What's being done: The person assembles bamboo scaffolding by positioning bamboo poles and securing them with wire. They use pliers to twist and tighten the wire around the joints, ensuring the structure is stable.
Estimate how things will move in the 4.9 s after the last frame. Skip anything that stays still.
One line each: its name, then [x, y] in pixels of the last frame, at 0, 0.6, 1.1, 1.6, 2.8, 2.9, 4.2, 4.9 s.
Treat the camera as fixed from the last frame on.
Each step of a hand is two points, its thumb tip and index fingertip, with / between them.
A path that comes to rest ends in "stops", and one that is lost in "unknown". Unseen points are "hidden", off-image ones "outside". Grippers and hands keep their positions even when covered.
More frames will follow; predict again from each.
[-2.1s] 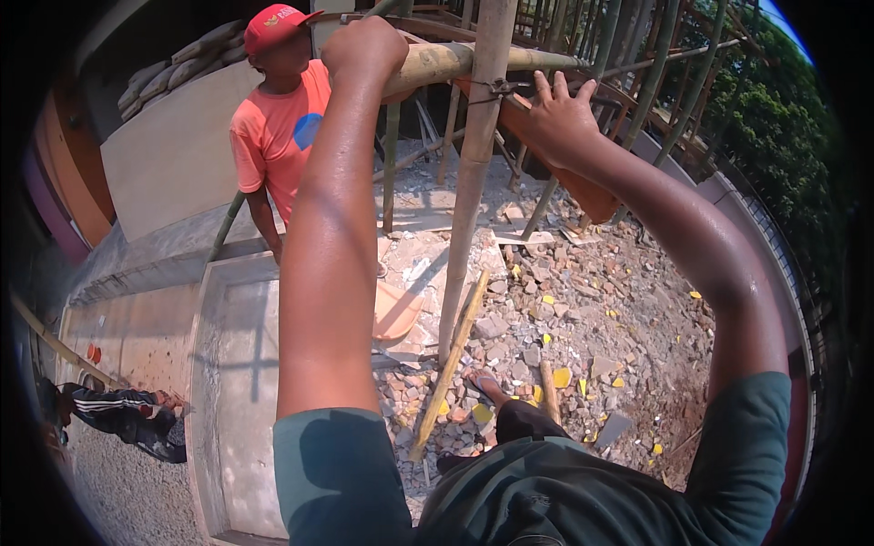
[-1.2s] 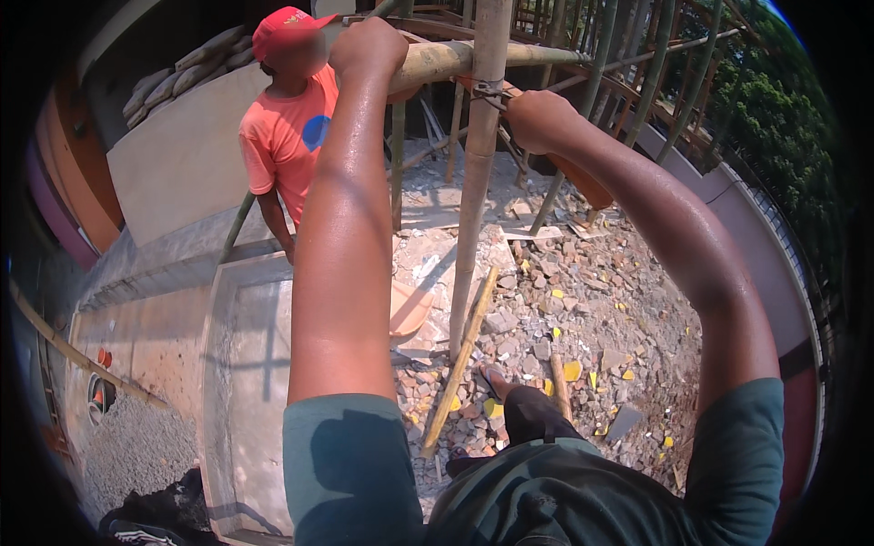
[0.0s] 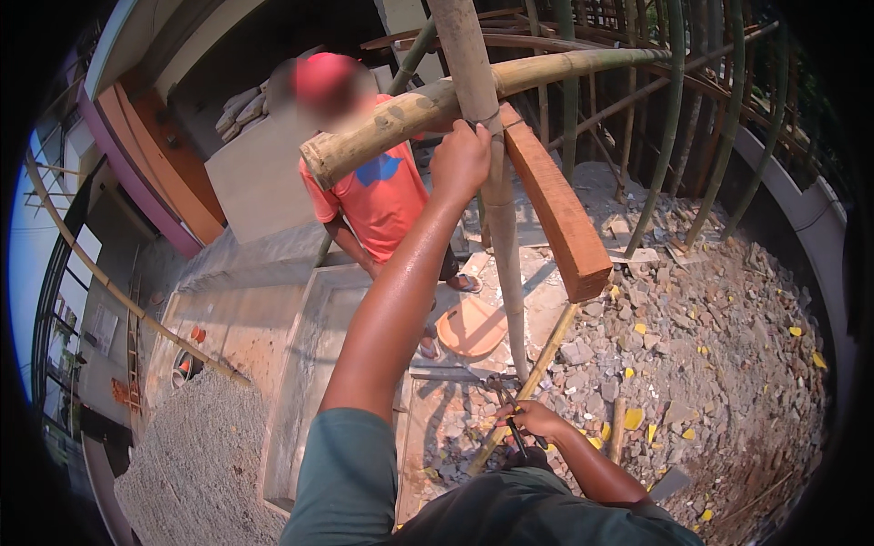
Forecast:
black-handled pliers: [513, 420] [510, 387] [472, 217] [475, 194] [470, 205] [466, 187] [464, 216] [484, 216]
left hand: [484, 127]/[465, 137] [461, 131]/[448, 132] [423, 182]/[414, 185] [385, 293]/[385, 296] [475, 220]/[445, 208] [467, 213]/[446, 202] [459, 261]/[465, 258] [467, 243]/[494, 258]
right hand: [511, 422]/[498, 417] [511, 394]/[498, 386] [476, 244]/[455, 200] [482, 207]/[456, 174] [466, 198]/[453, 196] [451, 191]/[450, 201] [450, 189]/[452, 209] [457, 193]/[471, 215]

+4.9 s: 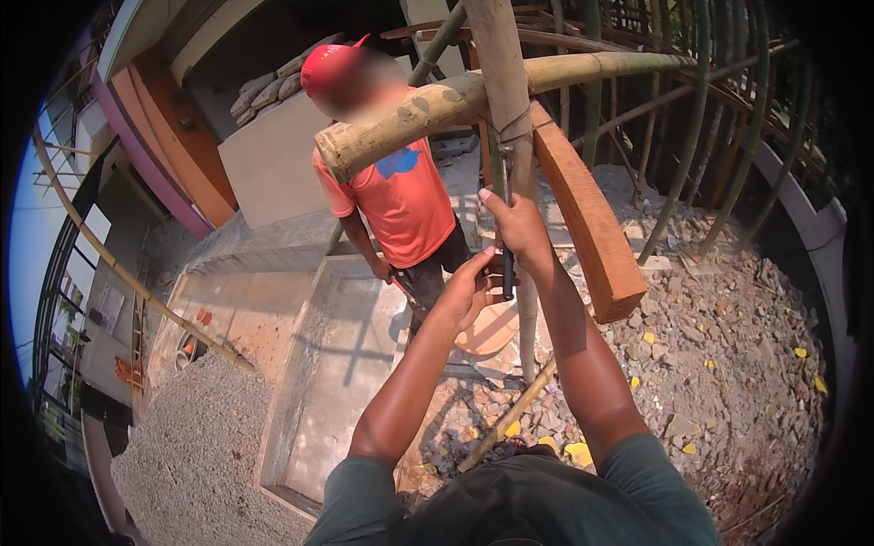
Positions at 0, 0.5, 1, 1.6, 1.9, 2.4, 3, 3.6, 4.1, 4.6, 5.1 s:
black-handled pliers: [507, 218] [485, 221] [498, 217] [498, 210] [486, 223] [497, 225] [493, 228] [503, 226] [507, 220] [559, 202] [509, 240]
tie wire: [511, 134] [503, 133] [512, 133] [509, 133] [503, 134] [509, 132] [512, 134] [514, 134] [515, 130] [567, 124] [522, 139]
left hand: [488, 245]/[513, 261] [474, 237]/[501, 259] [468, 236]/[505, 262] [475, 232]/[513, 259] [477, 243]/[508, 268] [476, 247]/[498, 271] [481, 250]/[504, 268] [482, 252]/[514, 267] [487, 247]/[526, 267] [544, 238]/[523, 221] [504, 261]/[526, 270]
right hand: [481, 193]/[493, 216] [479, 199]/[476, 223] [471, 204]/[485, 221] [473, 208]/[495, 222] [480, 199]/[480, 220] [483, 199]/[480, 218] [476, 203]/[479, 222] [480, 211]/[484, 230] [495, 199]/[492, 212] [551, 175]/[554, 183] [487, 208]/[504, 229]

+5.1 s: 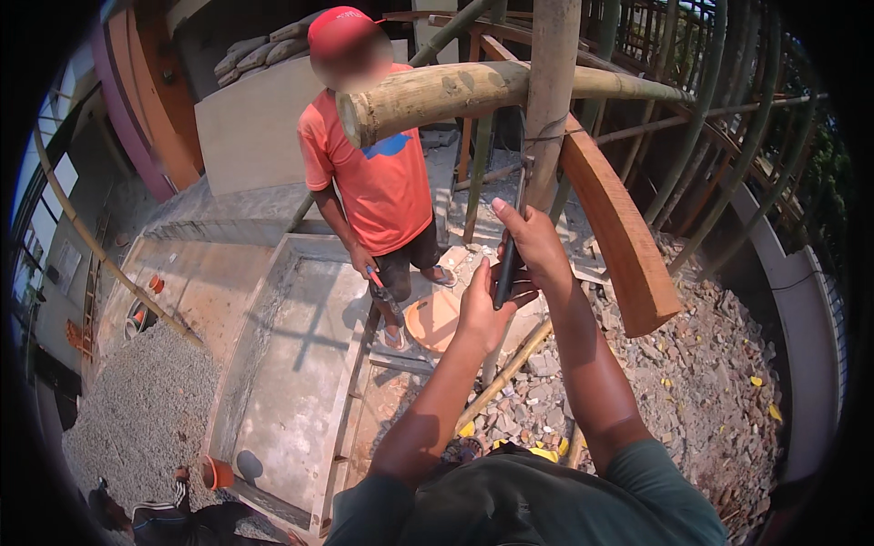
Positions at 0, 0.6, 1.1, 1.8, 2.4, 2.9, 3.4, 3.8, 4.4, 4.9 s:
black-handled pliers: [512, 239] [522, 223] [518, 234] [520, 235] [515, 190] [502, 217] [519, 245] [521, 232] [528, 210] [533, 209]
left hand: [505, 259]/[523, 272] [504, 265]/[529, 280] [485, 256]/[523, 284] [481, 102]/[489, 103] [480, 96]/[479, 108] [477, 96]/[478, 107] [482, 98]/[477, 110] [478, 101]/[475, 109] [488, 101]/[480, 110] [485, 95]/[483, 106]
right hand: [496, 202]/[507, 227] [500, 206]/[514, 229] [500, 207]/[502, 218] [520, 229]/[494, 215] [523, 181]/[498, 184] [511, 188]/[491, 196] [521, 226]/[513, 230] [517, 241]/[516, 222] [529, 214]/[528, 199] [533, 210]/[535, 196]

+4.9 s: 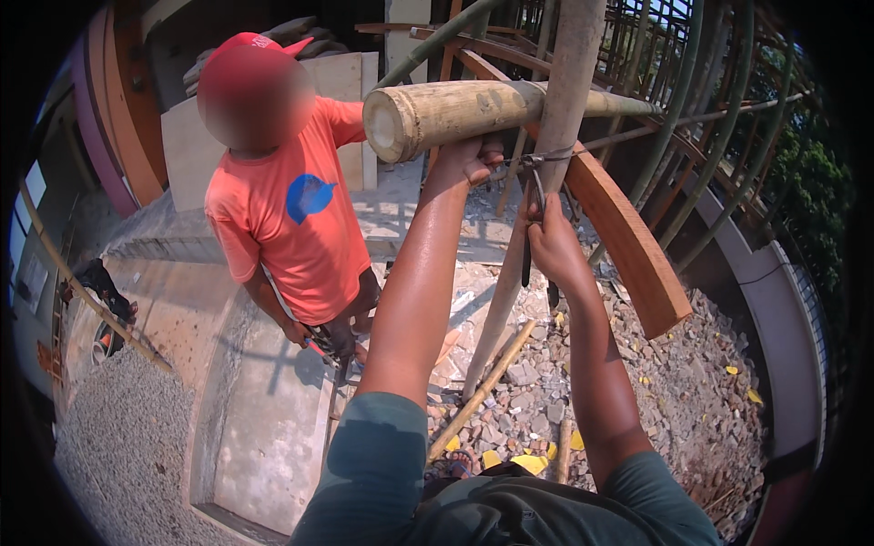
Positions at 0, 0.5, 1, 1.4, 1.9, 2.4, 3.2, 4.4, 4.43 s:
black-handled pliers: [537, 225] [532, 218] [527, 205] [547, 230] [544, 285] [530, 437] [451, 413] [477, 454] [477, 453]
tie wire: [533, 160] [535, 155] [543, 153] [538, 161] [556, 156] stops
short piece of wire: hidden hidden hidden hidden hidden hidden [435, 444] [464, 463] [467, 464]
left hand: [488, 113]/[487, 124] [485, 110]/[487, 119] [480, 109]/[489, 117] [491, 111]/[493, 117] [411, 103]/[418, 107] [385, 381]/[392, 392] [432, 452]/[434, 454] [465, 467]/[462, 479] [465, 466]/[462, 478]
right hand: [538, 226]/[538, 213] [535, 223]/[534, 210] [531, 212]/[530, 194] [538, 220]/[539, 218] [523, 273]/[528, 274] [524, 446]/[528, 449] [454, 433]/[457, 421] [485, 465]/[486, 455] [484, 463]/[486, 454]

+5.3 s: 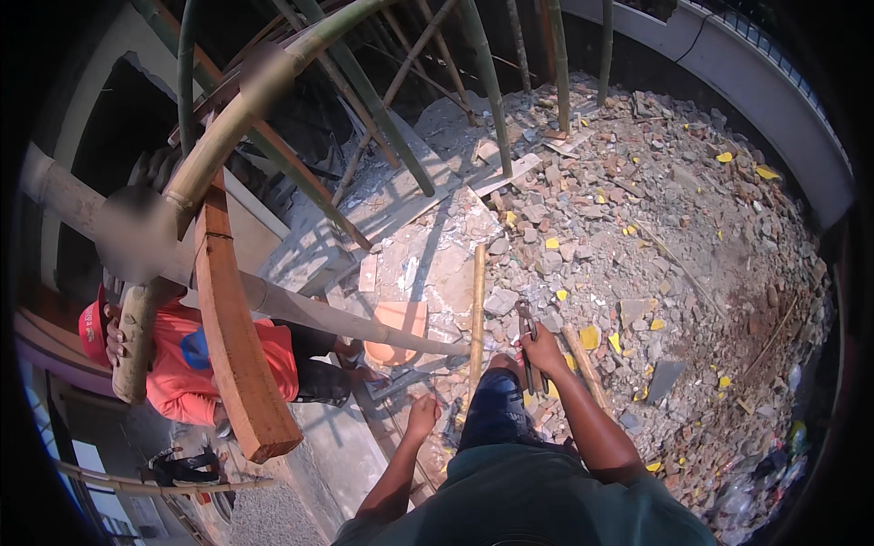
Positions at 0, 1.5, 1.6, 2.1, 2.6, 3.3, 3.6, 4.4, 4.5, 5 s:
black-handled pliers: [531, 348] [482, 198] [515, 222] [611, 222] [568, 162] [520, 167] [453, 181] [466, 228] [465, 255] [541, 388]
long thick green-and-tan bamboo pole: [266, 79] [266, 79] [266, 79] [266, 79] [266, 79] [266, 79] [266, 79] [266, 79] [266, 79] [303, 56]
short piece of wire: hidden [363, 212] [381, 187] [368, 187] hidden hidden hidden hidden hidden hidden
left hand: [431, 393]/[439, 403] [384, 215]/[408, 219] [398, 195]/[422, 202] [361, 199]/[361, 210] [227, 307]/[232, 309] [262, 330]/[258, 336] [248, 299]/[256, 312] [444, 236]/[447, 235] [443, 269]/[448, 266] [523, 408]/[532, 402]
right hand: [522, 334]/[524, 331] [474, 194]/[468, 191] [515, 225]/[510, 226] [609, 223]/[609, 227] [569, 169]/[570, 172] [532, 170]/[531, 169] [468, 172]/[462, 173] [425, 110]/[413, 116] [402, 47]/[400, 56] outside/[381, 14]

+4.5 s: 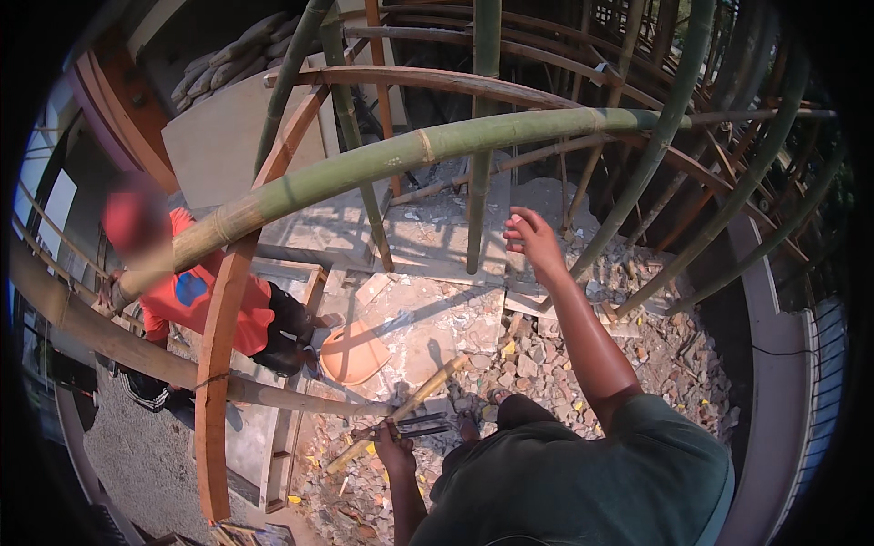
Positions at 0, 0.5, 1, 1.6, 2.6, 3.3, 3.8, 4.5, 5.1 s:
black-handled pliers: [403, 427] [390, 506] [413, 504] [418, 510] [477, 508] [529, 486] [497, 478] [515, 473] [528, 489]
long thick green-and-tan bamboo pole: [396, 153] [402, 156] [419, 160] [361, 188] [429, 153] [427, 217] [424, 229] [410, 233] [410, 233]
left hand: [380, 425]/[386, 424] [369, 507]/[378, 507] [385, 501]/[393, 504] [394, 515]/[398, 516] [469, 501]/[474, 506] [521, 480]/[522, 485] [490, 469]/[488, 477] [506, 466]/[507, 472] [522, 481]/[521, 487]
right hand: [515, 223]/[509, 218] [571, 113]/[549, 116] [508, 131]/[482, 135] [503, 139]/[481, 137] [635, 125]/[612, 123] [655, 158]/[628, 156] [648, 161]/[628, 161] [608, 190]/[575, 181] [555, 236]/[532, 236]

